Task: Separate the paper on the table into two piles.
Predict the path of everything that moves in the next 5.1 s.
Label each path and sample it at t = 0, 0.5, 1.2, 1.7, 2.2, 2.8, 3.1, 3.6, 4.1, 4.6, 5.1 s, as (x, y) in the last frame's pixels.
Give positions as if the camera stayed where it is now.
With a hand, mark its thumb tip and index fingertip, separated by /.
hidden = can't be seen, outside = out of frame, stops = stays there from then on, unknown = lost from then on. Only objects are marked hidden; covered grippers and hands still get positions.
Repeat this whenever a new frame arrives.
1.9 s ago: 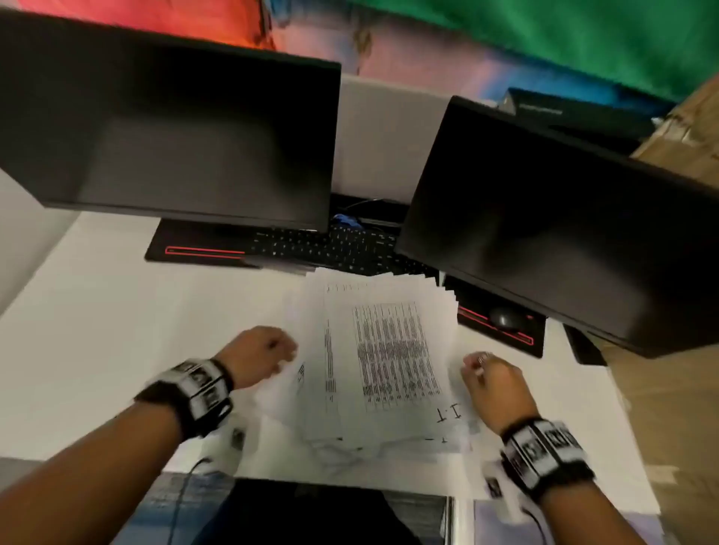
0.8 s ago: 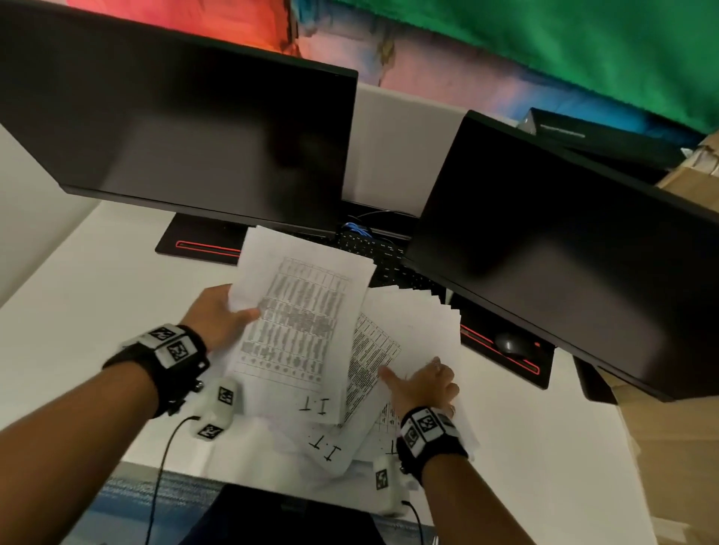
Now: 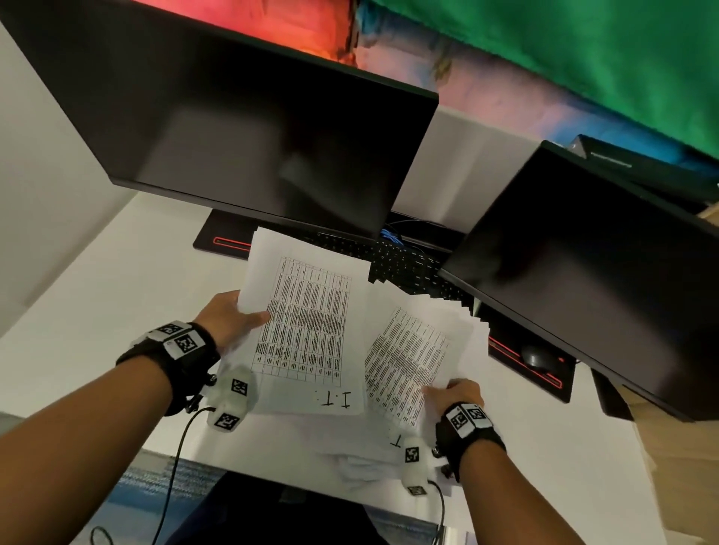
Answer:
stack of printed paper sheets: (307, 321) (313, 356) (340, 355) (304, 333) (286, 326) (309, 348) (347, 359) (366, 259) (352, 279) (306, 289) (301, 333)
loose pile of printed paper sheets: (413, 362) (462, 266) (437, 375) (437, 375) (412, 377) (461, 276) (388, 393) (388, 393) (388, 393) (407, 373) (402, 356)
left hand: (271, 312)/(265, 310) (286, 339)/(280, 331) (299, 341)/(274, 335) (260, 326)/(254, 313) (245, 322)/(243, 307) (282, 342)/(277, 328) (286, 303)/(288, 317) (303, 262)/(306, 247) (308, 290)/(305, 293) (262, 294)/(259, 299) (261, 329)/(252, 340)
right hand: (419, 389)/(443, 390) (528, 272)/(530, 263) (392, 367)/(404, 343) (414, 390)/(474, 383) (429, 399)/(475, 386) (509, 282)/(515, 262) (412, 360)/(426, 335) (399, 297)/(417, 282) (411, 379)/(468, 372) (419, 392)/(461, 388) (430, 371)/(436, 368)

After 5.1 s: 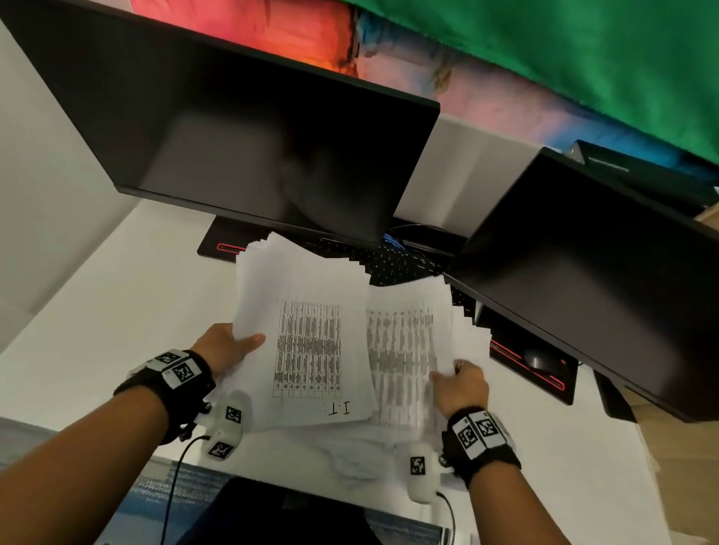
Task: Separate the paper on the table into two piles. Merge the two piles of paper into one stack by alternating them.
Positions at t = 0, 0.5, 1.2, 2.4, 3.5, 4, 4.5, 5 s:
stack of printed paper sheets: (306, 337) (320, 361) (328, 353) (286, 346) (322, 361) (315, 358) (339, 351) (350, 292)
loose pile of printed paper sheets: (407, 360) (449, 255) (428, 367) (374, 310) (421, 375) (460, 278) (384, 404) (384, 404)
left hand: (265, 334)/(257, 345) (287, 354)/(275, 357) (287, 350)/(281, 338) (281, 339)/(280, 342) (281, 349)/(274, 338) (274, 347)/(268, 336) (279, 306)/(269, 321) (295, 311)/(294, 285)
right hand: (433, 374)/(439, 371) (516, 270)/(521, 261) (418, 381)/(465, 381) (427, 309)/(438, 293) (407, 384)/(438, 386) (506, 270)/(529, 266) (383, 348)/(412, 338) (382, 324)/(406, 312)

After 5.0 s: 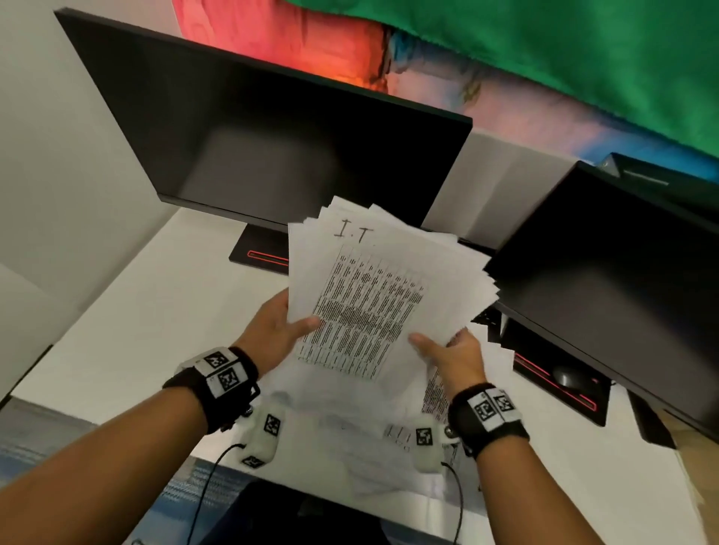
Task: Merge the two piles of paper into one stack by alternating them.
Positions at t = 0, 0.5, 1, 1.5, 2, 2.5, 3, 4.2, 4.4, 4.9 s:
stack of printed paper sheets: (376, 301) (390, 313) (388, 322) (398, 315) (402, 312) (362, 302) (314, 363) (330, 370) stops
loose pile of printed paper sheets: (427, 405) (427, 405) (427, 405) (427, 405) (427, 405) (427, 405) (422, 387) (433, 368) (430, 371) (459, 294)
left hand: (322, 318)/(323, 293) (347, 306)/(329, 274) (341, 280)/(341, 268) (359, 295)/(326, 258) (362, 304)/(359, 276) (324, 283)/(316, 290) (281, 342)/(268, 353) (289, 356)/(281, 348) stops
right hand: (407, 335)/(431, 323) (434, 322)/(476, 279) (441, 315)/(463, 297) (443, 334)/(488, 298) (439, 320)/(453, 305) (428, 408)/(492, 399) (433, 394)/(458, 391) (419, 365)/(455, 362) (421, 381)/(462, 383) (511, 303)/(515, 304)

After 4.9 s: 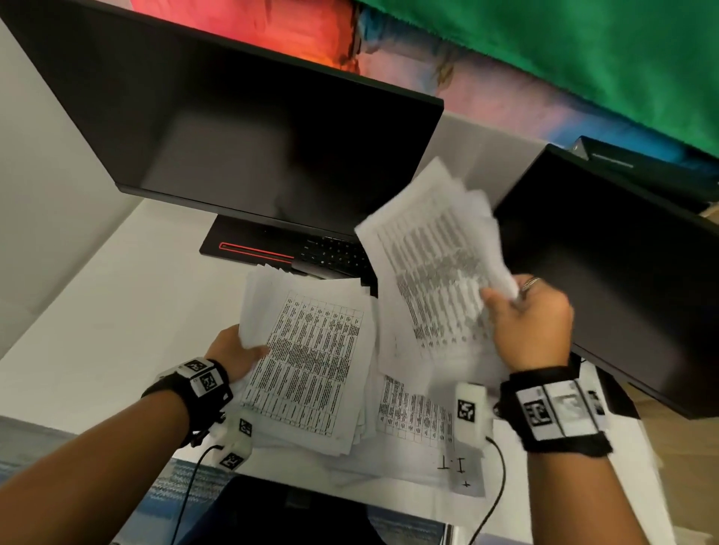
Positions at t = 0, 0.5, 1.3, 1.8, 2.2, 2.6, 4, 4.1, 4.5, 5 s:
stack of printed paper sheets: (306, 360) (330, 353) (314, 349) (302, 356) (332, 359) (351, 272) (308, 360) (304, 362) (301, 362) (296, 364)
loose pile of printed paper sheets: (436, 281) (441, 350) (412, 375) (426, 296) (451, 382) (451, 382) (425, 390) (419, 392) (412, 397) (435, 289)
left hand: (266, 348)/(257, 342) (262, 314)/(258, 332) (271, 347)/(262, 339) (280, 359)/(274, 330) (295, 342)/(276, 325) (291, 278)/(287, 252) (273, 335)/(249, 347) (273, 338)/(251, 345) (268, 341)/(250, 347) (269, 343)/(248, 349)
right hand: (486, 288)/(490, 289) (389, 351)/(396, 341) (423, 383)/(443, 381) (462, 295)/(473, 286) (371, 362)/(402, 347) (397, 297)/(414, 290) (430, 392)/(492, 386) (431, 390)/(488, 380) (435, 392)/(462, 388) (486, 275)/(497, 260)

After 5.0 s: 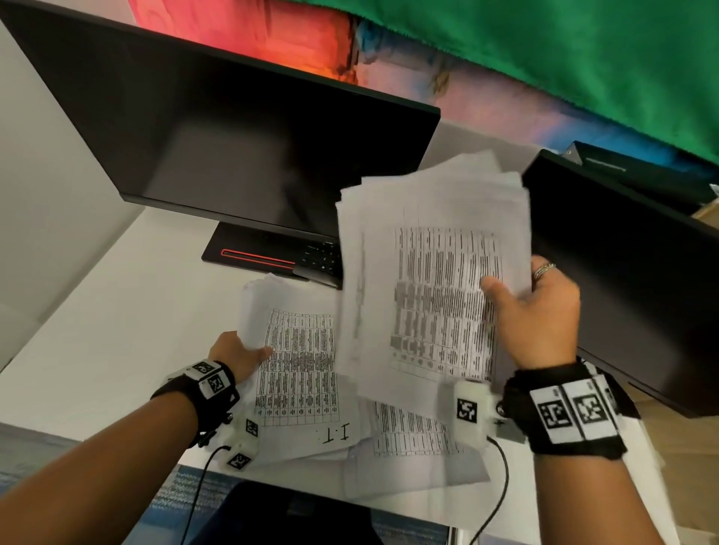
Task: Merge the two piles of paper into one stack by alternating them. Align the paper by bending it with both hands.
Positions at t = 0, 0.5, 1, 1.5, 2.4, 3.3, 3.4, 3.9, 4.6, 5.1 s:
stack of printed paper sheets: (299, 369) (315, 365) (313, 366) (310, 364) (364, 379) (392, 280) (387, 297) (382, 315) stops
loose pile of printed paper sheets: (436, 292) (424, 374) (416, 399) (430, 380) hidden hidden hidden hidden hidden hidden
left hand: (271, 348)/(250, 354) (276, 341)/(258, 344) (268, 350)/(255, 349) (266, 351)/(252, 348) (325, 335)/(302, 328) (330, 270)/(326, 256) (332, 283)/(318, 255) (331, 255)/(325, 248) (345, 272)/(338, 257) (336, 244)/(341, 245)
right hand: (485, 278)/(495, 262) (366, 356)/(383, 335) (432, 401)/(461, 400) (458, 374)/(468, 355) (404, 368)/(439, 350) (438, 308)/(450, 294) (427, 318)/(444, 297) (422, 316)/(439, 298) stops

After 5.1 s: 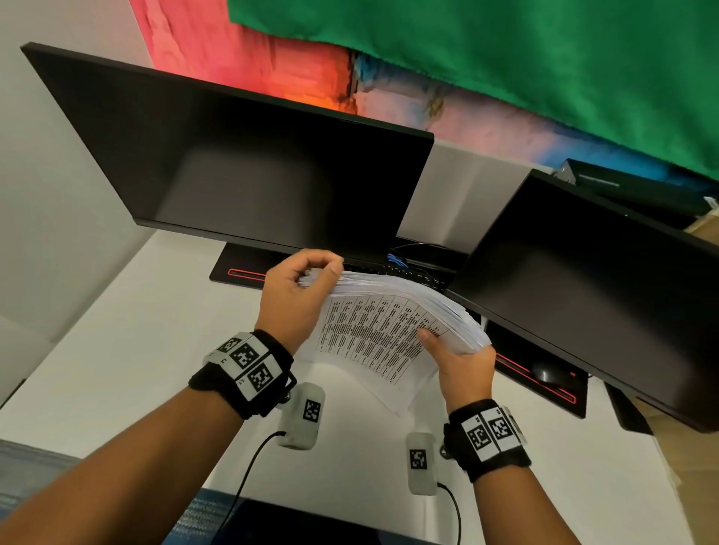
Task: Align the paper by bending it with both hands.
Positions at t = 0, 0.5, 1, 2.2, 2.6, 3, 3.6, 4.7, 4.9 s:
left hand: (337, 263)/(342, 264) (332, 266)/(332, 255) (336, 310)/(311, 243) (315, 273)/(324, 279) (320, 269)/(320, 268) (329, 272)/(332, 266) (323, 265)/(329, 268) (349, 308)/(344, 286) (346, 306)/(342, 287)
right hand: (418, 335)/(435, 317) (416, 337)/(432, 317) (419, 336)/(432, 315) (450, 316)/(453, 310) (455, 314)/(455, 310) (460, 306)/(454, 307) (433, 326)/(466, 307) (439, 319)/(474, 301) (430, 333)/(451, 315)

